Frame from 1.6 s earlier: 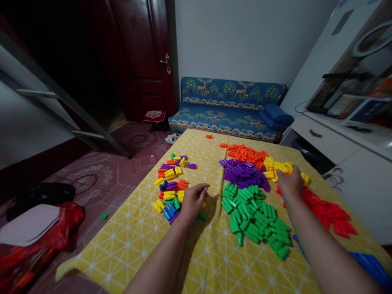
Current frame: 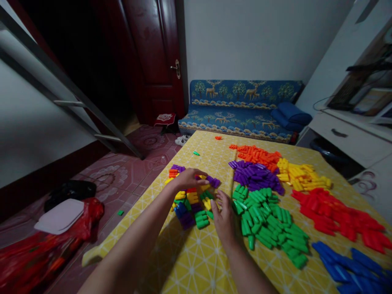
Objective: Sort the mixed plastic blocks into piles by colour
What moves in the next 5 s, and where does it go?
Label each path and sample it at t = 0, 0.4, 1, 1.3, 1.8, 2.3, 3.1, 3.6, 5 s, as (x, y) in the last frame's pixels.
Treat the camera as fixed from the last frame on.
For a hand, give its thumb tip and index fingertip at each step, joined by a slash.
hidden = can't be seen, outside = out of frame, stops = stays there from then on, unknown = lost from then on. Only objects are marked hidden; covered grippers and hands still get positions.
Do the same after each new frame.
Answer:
orange block: (192, 190) (192, 190) (200, 189) (200, 187) (199, 179) (221, 198) (232, 186) (248, 151) hidden
purple block: (214, 182) (214, 182) (214, 182) (214, 182) (214, 182) (214, 182) (214, 182) hidden (222, 178)
bunch of mixed-colour blocks: (187, 200) (185, 198) (181, 194) stops
left hand: (207, 182)/(209, 176) (188, 171)/(186, 168) (197, 198)/(201, 184) (198, 190)/(200, 182) (195, 179)/(195, 181) (214, 193)/(218, 196) (222, 191)/(224, 184) (223, 190)/(224, 188) (215, 191)/(214, 174)
right hand: (214, 200)/(217, 191) (214, 200)/(218, 190) (214, 201)/(216, 192) (214, 201)/(215, 193) (214, 200)/(216, 192) (222, 201)/(224, 193) (234, 191)/(236, 181) (246, 155)/(246, 148) (222, 183)/(216, 178)

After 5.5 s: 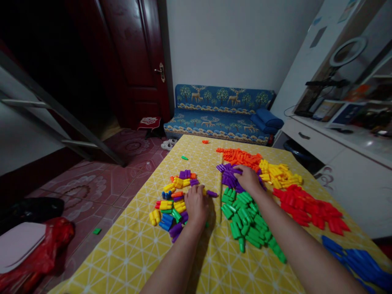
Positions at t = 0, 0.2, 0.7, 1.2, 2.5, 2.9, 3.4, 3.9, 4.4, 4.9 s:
small purple block: (212, 194) (212, 194) (216, 186) hidden hidden hidden hidden hidden hidden hidden
yellow block: (202, 187) (201, 188) (199, 188) (198, 186) (282, 169) hidden hidden hidden hidden hidden
yellow block: hidden hidden hidden hidden (203, 190) (206, 193) (230, 184) (276, 171) hidden hidden
yellow block: hidden hidden hidden hidden hidden hidden hidden hidden (209, 213) (219, 203)
green block: hidden hidden hidden hidden hidden hidden hidden (204, 199) (206, 204) (214, 194)
left hand: (204, 197)/(205, 186) (203, 198)/(204, 187) (201, 200)/(204, 190) (201, 188)/(201, 181) (199, 185)/(208, 190) (202, 187)/(211, 195) (207, 188)/(217, 198) (189, 182)/(206, 184) (189, 181)/(205, 184) (216, 193)/(218, 193)
right hand: (236, 175)/(232, 170) (239, 173)/(238, 165) (216, 188)/(213, 185) (216, 186)/(210, 175) (288, 164)/(279, 162) (208, 196)/(206, 180) (226, 186)/(225, 180) (266, 171)/(277, 163) (207, 218)/(205, 199) (217, 205)/(221, 193)

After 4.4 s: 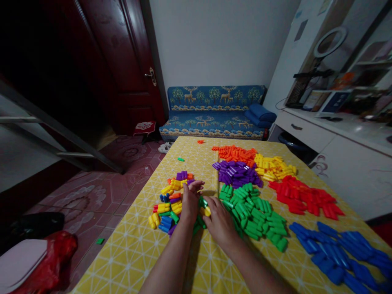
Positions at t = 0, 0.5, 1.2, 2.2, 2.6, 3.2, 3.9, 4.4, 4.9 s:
yellow block: (206, 211) (215, 200) (237, 189) (282, 168) hidden hidden hidden hidden hidden
green block: (202, 202) (210, 192) hidden hidden hidden hidden hidden hidden hidden
small green block: (181, 159) (181, 159) (181, 159) (181, 159) (181, 159) (181, 159) (193, 164) (200, 167) hidden
left hand: (184, 182)/(200, 183) (211, 191)/(213, 191) (219, 197)/(222, 192) (209, 189)/(215, 194) (210, 189)/(215, 193) (200, 179)/(201, 176) (189, 160)/(187, 157) (194, 166)/(198, 160) (206, 173)/(209, 173)
right hand: (205, 216)/(201, 197) (213, 202)/(216, 190) (239, 193)/(243, 187) (277, 165)/(282, 163) (256, 171)/(260, 164) (206, 210)/(205, 200) (205, 206)/(202, 201) (203, 209)/(197, 206) (201, 209)/(197, 207)

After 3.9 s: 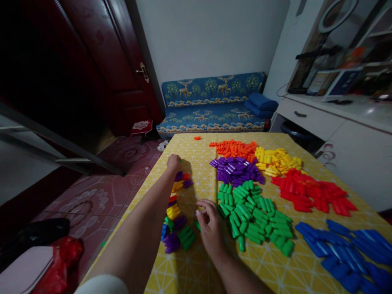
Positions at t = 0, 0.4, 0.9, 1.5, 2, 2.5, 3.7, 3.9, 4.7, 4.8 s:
bunch of purple blocks: (177, 177) (177, 177) (177, 177) (177, 177) (187, 178) (186, 191) (203, 171) (210, 165) (204, 171) (205, 170)
yellow block: hidden hidden hidden hidden hidden (194, 205) (193, 213) (194, 216) (194, 213) (195, 211)
left hand: (185, 159)/(183, 156) (190, 166)/(194, 159) (203, 172)/(207, 171) (202, 186)/(204, 175) (190, 188)/(194, 178) (195, 193)/(191, 182) (210, 172)/(207, 171) (215, 168)/(214, 168) (202, 165)/(204, 161) (195, 171)/(197, 165)
right hand: (201, 211)/(197, 205) (199, 213)/(193, 211) (198, 214)/(193, 211) (199, 215)/(193, 212) (198, 215)/(192, 214) (200, 210)/(203, 198) (199, 212)/(195, 209) (200, 213)/(195, 211) (201, 211)/(197, 207) (201, 210)/(199, 205)

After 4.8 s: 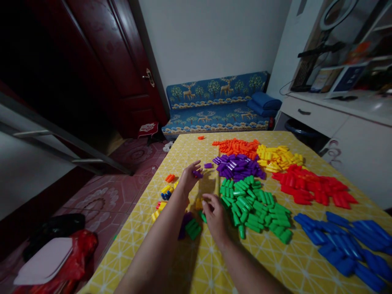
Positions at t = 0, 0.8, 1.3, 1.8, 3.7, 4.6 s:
yellow block: (198, 203) (199, 203) (198, 203) (192, 206) (283, 156) hidden
orange block: hidden hidden hidden hidden (201, 184) (207, 176)
wide green block: (193, 229) (193, 229) (193, 229) (193, 229) (191, 195) (185, 188)
left hand: (198, 167)/(201, 162) (212, 166)/(208, 162) (209, 168)/(208, 161) (187, 206)/(191, 198) (188, 190)/(190, 184) (188, 192)/(185, 182)
right hand: (205, 202)/(202, 197) (205, 203)/(201, 199) (205, 204)/(200, 200) (202, 214)/(194, 203) (272, 157)/(281, 147) (206, 179)/(202, 175)

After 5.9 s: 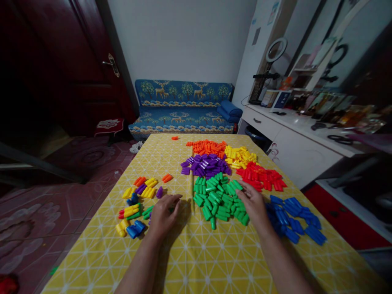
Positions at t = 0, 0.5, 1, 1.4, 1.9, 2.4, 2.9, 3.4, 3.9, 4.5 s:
small purple block: (160, 193) (157, 193) (189, 204) (198, 200) (206, 167) hidden hidden hidden hidden hidden
orange block: (167, 178) (167, 178) (167, 178) (167, 178) (167, 178) (167, 178) (167, 178) (175, 175) (166, 191) hidden
bunch of mixed-colour blocks: (134, 209) (134, 209) (134, 209) (134, 209) (128, 211) (150, 206) (163, 208) (163, 208) (161, 209) (165, 206)
left hand: (179, 203)/(182, 197) (161, 195)/(160, 184) (186, 206)/(187, 200) (183, 204)/(188, 201) (165, 200)/(163, 195) (154, 195)/(148, 188) (156, 174)/(150, 168) (183, 179)/(181, 171) (168, 188)/(174, 185) (168, 235)/(163, 201)
right hand: (234, 189)/(234, 182) (215, 192)/(213, 189) (196, 210)/(193, 197) (200, 199)/(197, 194) (202, 174)/(202, 164) (176, 217)/(173, 196) (179, 213)/(180, 195) stops

